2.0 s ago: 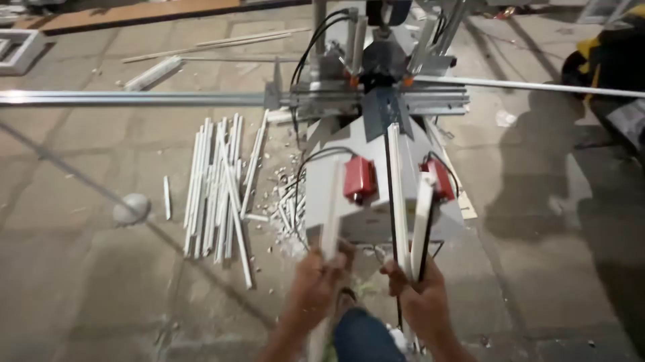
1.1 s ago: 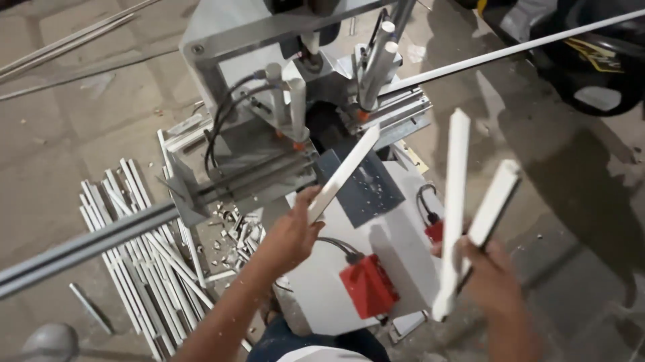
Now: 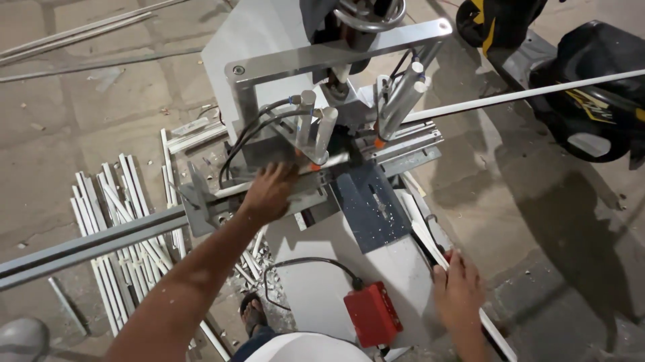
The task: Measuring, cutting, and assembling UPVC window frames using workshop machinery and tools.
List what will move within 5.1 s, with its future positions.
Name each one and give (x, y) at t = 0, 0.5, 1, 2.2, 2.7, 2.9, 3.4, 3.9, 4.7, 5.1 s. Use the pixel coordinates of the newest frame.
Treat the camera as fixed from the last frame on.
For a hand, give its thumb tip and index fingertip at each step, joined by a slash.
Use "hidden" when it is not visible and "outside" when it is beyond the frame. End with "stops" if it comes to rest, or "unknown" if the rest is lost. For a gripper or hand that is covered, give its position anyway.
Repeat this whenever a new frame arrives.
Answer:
white UPVC glazing bead strip: (425, 236) (421, 228) (435, 259) stops
left hand: (292, 201)/(296, 166) (281, 193)/(291, 173) (277, 186)/(284, 179) (280, 183)/(284, 179) (280, 184)/(284, 179) (280, 183)/(284, 179) (279, 184)/(282, 180) stops
right hand: (437, 271)/(454, 251) (440, 271)/(455, 257) (385, 358)/(395, 353) (474, 284)/(471, 287) (475, 284)/(468, 289) (474, 285)/(469, 288) (473, 284)/(468, 288) (472, 284)/(466, 289) (379, 347)/(388, 334) (381, 345)/(392, 325)

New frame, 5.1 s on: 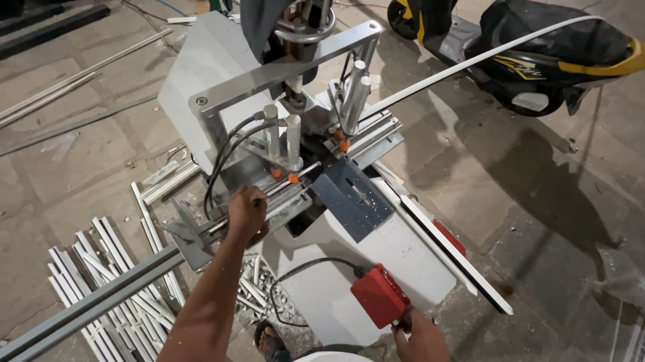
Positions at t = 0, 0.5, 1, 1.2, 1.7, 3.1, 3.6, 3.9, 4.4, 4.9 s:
white UPVC glazing bead strip: (264, 198) (265, 199) (261, 195) (253, 194) (246, 193) (387, 276) stops
white UPVC glazing bead strip: (456, 254) (456, 254) (456, 254) (456, 254) (456, 254) (450, 248) (359, 242) (309, 243) (302, 228) (277, 196)
left hand: (263, 200)/(263, 199) (262, 200)/(263, 199) (253, 210)/(222, 202) (234, 220)/(221, 221) (218, 221)/(203, 217) (343, 265)/(341, 244) (358, 275)/(366, 245) (297, 254)/(302, 246) (300, 254)/(280, 244) (277, 210)/(285, 190)
right hand: (397, 327)/(402, 307) (396, 331)/(403, 323) (398, 326)/(402, 316) (399, 326)/(404, 320) (401, 329)/(404, 314) (483, 290)/(487, 272) (429, 270)/(414, 247) (367, 244)/(368, 216) (344, 240)/(321, 211) (351, 267)/(350, 251)

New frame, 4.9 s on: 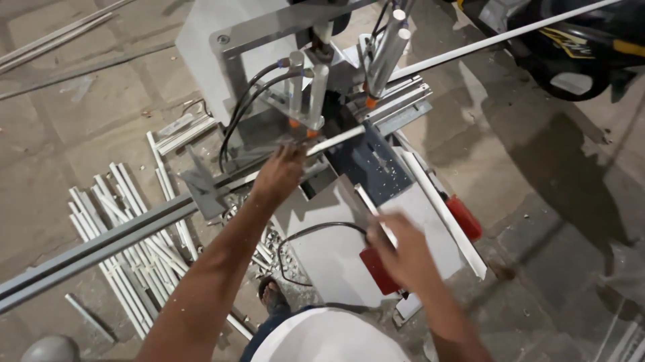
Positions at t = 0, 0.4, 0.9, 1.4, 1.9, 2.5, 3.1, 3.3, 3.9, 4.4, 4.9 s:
white UPVC glazing bead strip: (297, 158) (288, 158) (293, 158) (291, 161) (294, 158) (291, 162) (286, 161) (285, 163) (279, 161) stops
white UPVC glazing bead strip: (445, 215) (445, 215) (445, 215) (445, 215) (445, 215) (445, 215) (445, 215) (445, 215) (448, 207) (434, 194) (320, 226)
left hand: (297, 171)/(306, 152) (288, 168)/(294, 149) (291, 164)/(293, 144) (287, 158)/(290, 141) (284, 151)/(288, 150) (290, 155)/(284, 148) (288, 152)/(280, 147) (293, 151)/(288, 146) (455, 221)/(454, 194) (449, 215)/(441, 200) (331, 231)/(328, 224)
right hand: (371, 233)/(371, 217) (408, 322)/(409, 319) (415, 301)/(416, 299) (414, 297)/(417, 296) (421, 298)/(421, 294) (520, 251)/(537, 258) (482, 221)/(480, 226) (483, 223)/(482, 227) (482, 225)/(489, 231) (480, 225)/(486, 232) (478, 232)/(482, 238)

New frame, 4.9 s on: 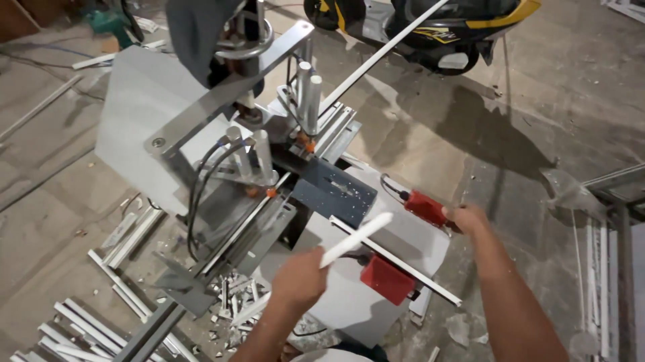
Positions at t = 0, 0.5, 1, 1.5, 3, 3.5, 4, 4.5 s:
white UPVC glazing bead strip: (247, 223) (247, 223) (247, 223) (247, 223) (248, 225) (283, 232) (366, 240) (332, 249)
white UPVC glazing bead strip: (314, 265) (257, 212) (231, 231) (233, 231) (205, 255) (240, 285) (273, 251) (270, 233)
left hand: (326, 265)/(321, 260) (260, 243)/(253, 238) (237, 251)/(216, 233) (234, 253)/(225, 237) (199, 287)/(192, 272) (244, 311)/(235, 304) (261, 267)/(270, 274) (283, 243)/(267, 227)
right hand: (444, 210)/(449, 214) (413, 283)/(417, 295) (422, 290)/(410, 306) (414, 291)/(412, 296) (227, 233)/(228, 246) (259, 250)/(271, 254) (341, 291)/(338, 286) (330, 293)/(330, 273)

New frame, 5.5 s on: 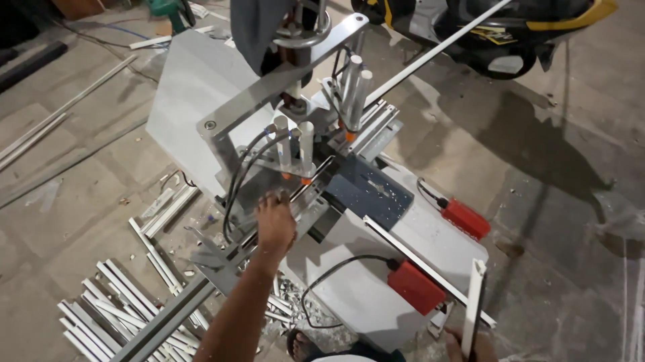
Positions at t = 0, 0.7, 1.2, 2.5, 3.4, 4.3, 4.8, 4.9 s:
white UPVC glazing bead strip: (429, 270) (429, 270) (429, 270) (440, 256) (431, 256) (318, 237) (272, 212) (262, 213)
white UPVC glazing bead strip: hidden (468, 290) (473, 286) (502, 225) (503, 218) (498, 219) (495, 235) (473, 263)
left hand: (284, 211)/(282, 193) (273, 211)/(276, 206) (274, 214)/(278, 207) (426, 260)/(427, 242) (424, 258)/(422, 243) (302, 253)/(301, 239) (280, 234)/(279, 229) (275, 231)/(271, 225)

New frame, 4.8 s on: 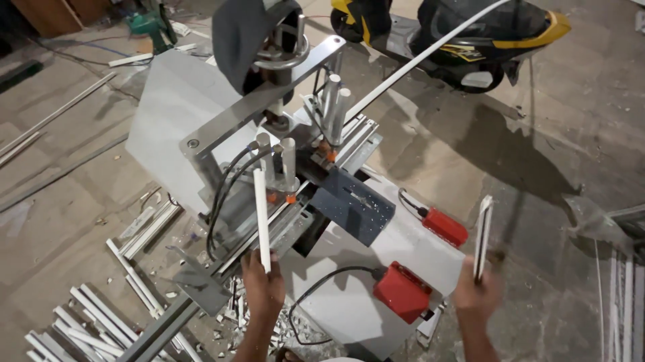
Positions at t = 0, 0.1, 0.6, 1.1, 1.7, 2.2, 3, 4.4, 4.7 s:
white UPVC glazing bead strip: (264, 236) (254, 237) (236, 231) (236, 231) (231, 219) (248, 214) (294, 296) (528, 274) (603, 345)
white UPVC glazing bead strip: (481, 251) (462, 280) (428, 297) (425, 294) (429, 296) (416, 308) (309, 233) (617, 311) outside
white UPVC glazing bead strip: (272, 219) (272, 219) (272, 219) (272, 219) (272, 216) (272, 218) (301, 243) (604, 292) outside
left hand: (272, 258)/(271, 253) (267, 255)/(263, 250) (252, 246)/(239, 246) (255, 245)/(230, 253) (253, 245)/(232, 245) (245, 249)/(239, 250) (303, 307)/(299, 293) (576, 316)/(580, 321) outside
right hand: (464, 263)/(463, 275) (450, 286)/(450, 296) (424, 317)/(430, 308) (424, 318)/(434, 306) (426, 312)/(438, 313) (428, 323)/(433, 314) (303, 258)/(310, 250) (633, 322)/(594, 312) outside

